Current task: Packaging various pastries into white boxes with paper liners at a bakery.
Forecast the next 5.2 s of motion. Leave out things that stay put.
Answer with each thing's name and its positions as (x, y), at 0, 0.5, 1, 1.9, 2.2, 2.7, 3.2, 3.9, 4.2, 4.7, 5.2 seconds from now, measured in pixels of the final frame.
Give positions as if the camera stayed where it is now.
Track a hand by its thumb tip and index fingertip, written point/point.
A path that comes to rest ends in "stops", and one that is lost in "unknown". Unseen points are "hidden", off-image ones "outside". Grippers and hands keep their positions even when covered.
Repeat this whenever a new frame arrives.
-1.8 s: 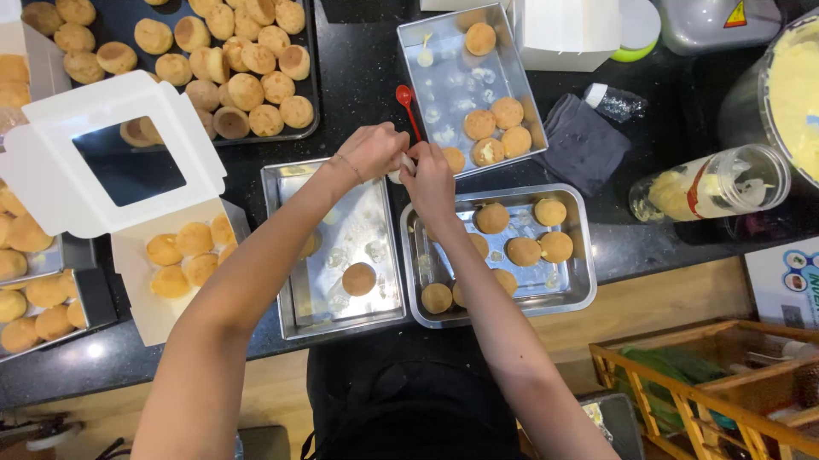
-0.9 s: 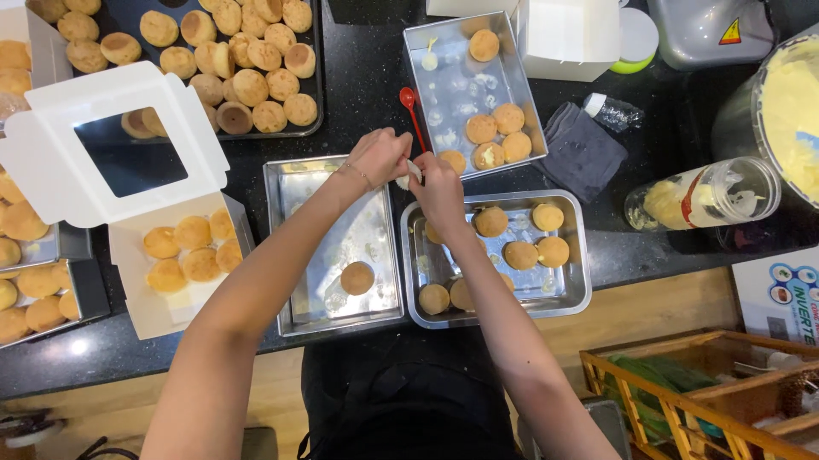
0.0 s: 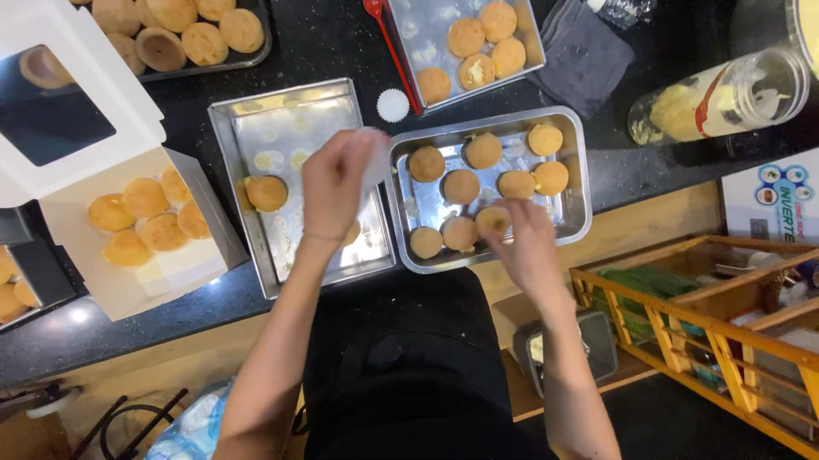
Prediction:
stack of white paper liners: (393, 105) (393, 105) (393, 105) (393, 105) (393, 105) (393, 105) (389, 68) (406, 84) (394, 84) (391, 77) (393, 75)
white paper liner: (372, 156) (289, 198) (188, 242) hidden hidden hidden hidden hidden hidden hidden hidden
round golden cream puff: (493, 222) (490, 213) (193, 239) (156, 257) (158, 255) (160, 251) stops
round golden cream puff: (461, 187) (461, 187) (461, 187) (461, 187) (461, 187) (461, 187) (461, 187) (461, 187) (461, 187) (461, 187) (464, 162)
left hand: (367, 141)/(380, 141) (281, 182)/(298, 182) (181, 232)/(195, 217) (153, 268)/(128, 256) (176, 246)/(172, 239) (169, 219)/(167, 223) (362, 94)/(345, 59) (415, 74)/(404, 53) (385, 70)/(387, 60) (379, 65)/(372, 64) (306, 132)/(302, 129)
right hand: (487, 232)/(498, 199) (487, 231)/(494, 196) (174, 276)/(186, 216) (171, 275)/(181, 239) (176, 251)/(177, 230) (380, 140)/(389, 151) (394, 72)/(410, 68) (415, 76)/(430, 77) (401, 81)/(404, 59) (465, 160)/(474, 148) (450, 175)/(473, 139)

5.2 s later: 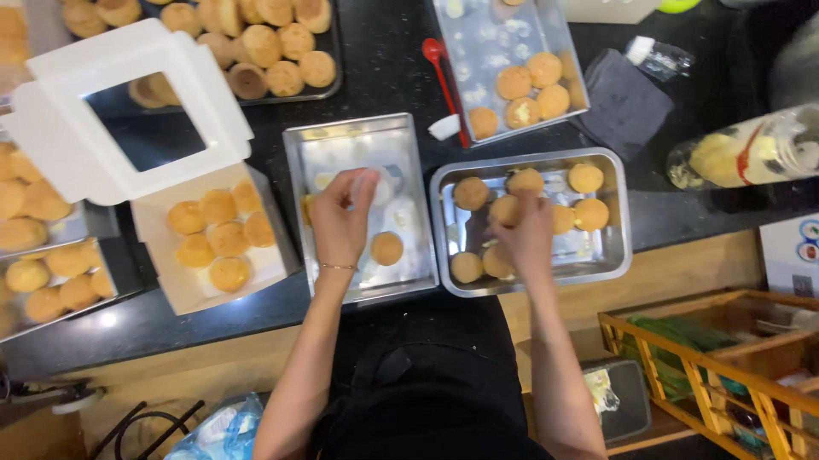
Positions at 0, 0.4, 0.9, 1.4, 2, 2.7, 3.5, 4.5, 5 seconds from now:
white window box of pastries: (211, 233) (211, 233) (211, 233) (211, 233) (211, 233) (211, 233) (211, 233) (211, 233) (208, 251)
white paper liner: (376, 188) (336, 210) (294, 215) (301, 213) (295, 228) (232, 305) hidden hidden hidden
round golden cream puff: (229, 273) (229, 273) (229, 273) (229, 273) (229, 273) (229, 273) (192, 289) (188, 330) (188, 330)
round golden cream puff: (507, 211) (345, 209) (520, 225) (504, 230) stops
round golden cream puff: (470, 193) (470, 193) (470, 193) (466, 189) (286, 221) (197, 306) (178, 283) (86, 307) (86, 307)
left hand: (375, 177)/(370, 174) (334, 203)/(335, 195) (283, 199)/(287, 198) (289, 198)/(293, 198) (287, 216)/(297, 209) (261, 306)/(262, 281) (158, 278)/(152, 270) (242, 235)/(238, 214) (165, 298)/(166, 280)
right hand: (493, 222)/(517, 191) (335, 228)/(345, 185) (505, 230)/(539, 214) (465, 206)/(466, 174) (286, 245)/(298, 195) (247, 332)/(228, 282) (246, 286)/(247, 248) (262, 233)/(260, 211) (282, 277)/(287, 271)

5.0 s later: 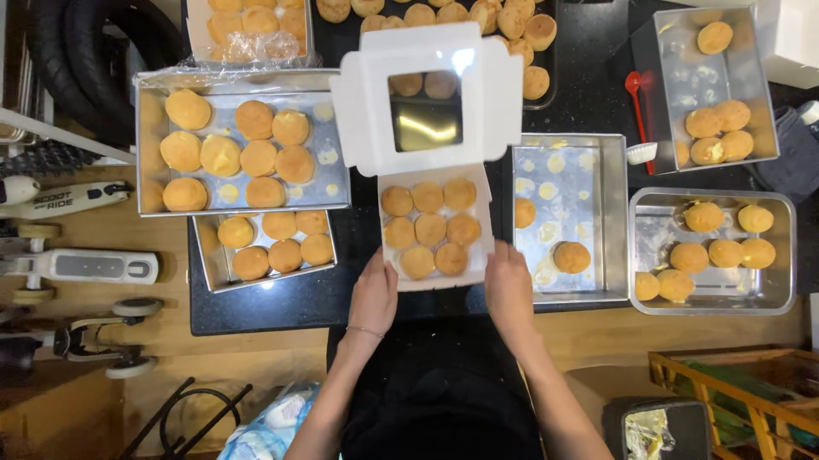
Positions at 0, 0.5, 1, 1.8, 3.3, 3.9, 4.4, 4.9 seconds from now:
white window box of pastries: (434, 222) (429, 257) (429, 241) (429, 241) (428, 241) (425, 240) (429, 247) (425, 241)
left hand: (391, 261)/(386, 244) (383, 276)/(375, 274) (416, 248)/(412, 226) (433, 259)/(426, 226) (384, 250)/(376, 226) (370, 244)/(370, 226) (380, 282)/(367, 251) (382, 292)/(375, 259)
right hand: (492, 256)/(494, 252) (486, 287)/(485, 294) (456, 271)/(452, 254) (474, 259)/(462, 238) (477, 259)/(483, 237) (478, 267)/(474, 250) (478, 294)/(485, 268) (469, 293)/(479, 258)

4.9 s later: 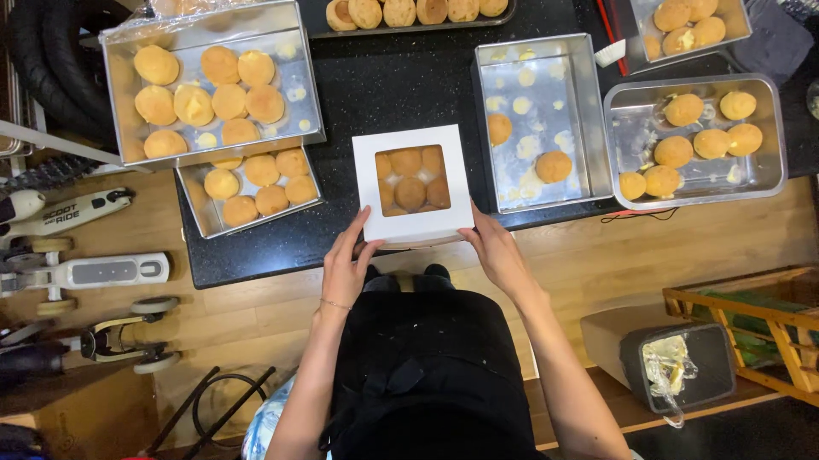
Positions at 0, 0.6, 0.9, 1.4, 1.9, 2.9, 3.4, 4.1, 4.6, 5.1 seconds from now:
white window box of pastries: (412, 185) (415, 178) (411, 172) (409, 174) (415, 167) (421, 167) (421, 167) (422, 170) (427, 186) (793, 37)
left hand: (377, 241)/(365, 208) (421, 245)/(414, 213) (416, 226)/(411, 211) (408, 226)/(405, 212) (409, 221)/(404, 211) (334, 219)/(338, 218) (335, 245)/(345, 224) (370, 205)/(367, 190) (375, 236)/(357, 199) (680, 59)/(647, 26)
right hand: (462, 230)/(468, 194) (463, 228)/(461, 199) (465, 224)/(463, 198) (459, 227)/(457, 204) (463, 229)/(462, 204) (481, 228)/(469, 218) (505, 280)/(510, 289) (464, 221)/(461, 219) (486, 236)/(481, 219) outside/(796, 124)

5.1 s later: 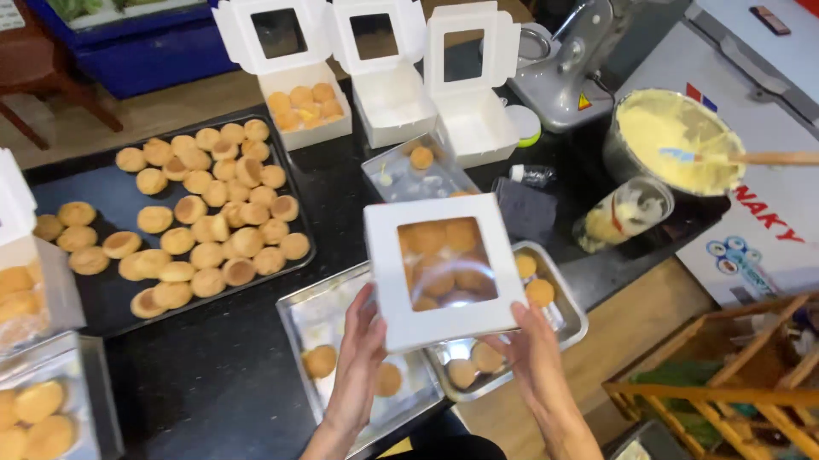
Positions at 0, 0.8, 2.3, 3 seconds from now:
white window box of pastries: (444, 268) outside outside outside
left hand: (380, 321)/(366, 287) (623, 233)/(607, 193) outside outside/(806, 118)
right hand: (519, 307)/(500, 295) outside outside outside

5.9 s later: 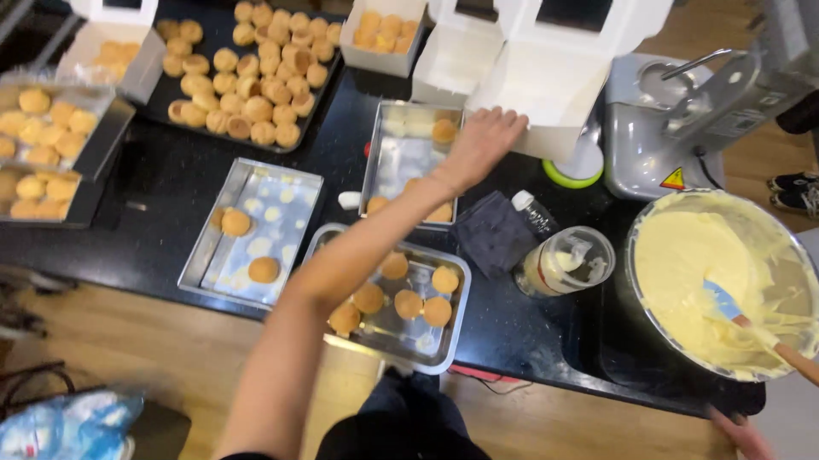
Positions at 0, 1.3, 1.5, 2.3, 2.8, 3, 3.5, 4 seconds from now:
empty white window box: (540, 96) (145, 208) stops
stack of white paper liners: (349, 201) (254, 199) (290, 191) (352, 146) stops
white paper liner: hidden hidden (224, 180) (236, 157) (215, 164) (188, 174) (164, 222) (119, 229)
round golden cream puff: hidden (432, 173) (432, 173) (432, 173) (429, 169) (414, 156) (147, 211) (124, 225)
left hand: (503, 140)/(517, 121) (211, 203)/(205, 151) (236, 191)/(243, 161) (236, 155)/(239, 132) (219, 155)/(230, 156) (187, 172)/(201, 180) (170, 215)/(182, 202) (127, 217)/(156, 228)

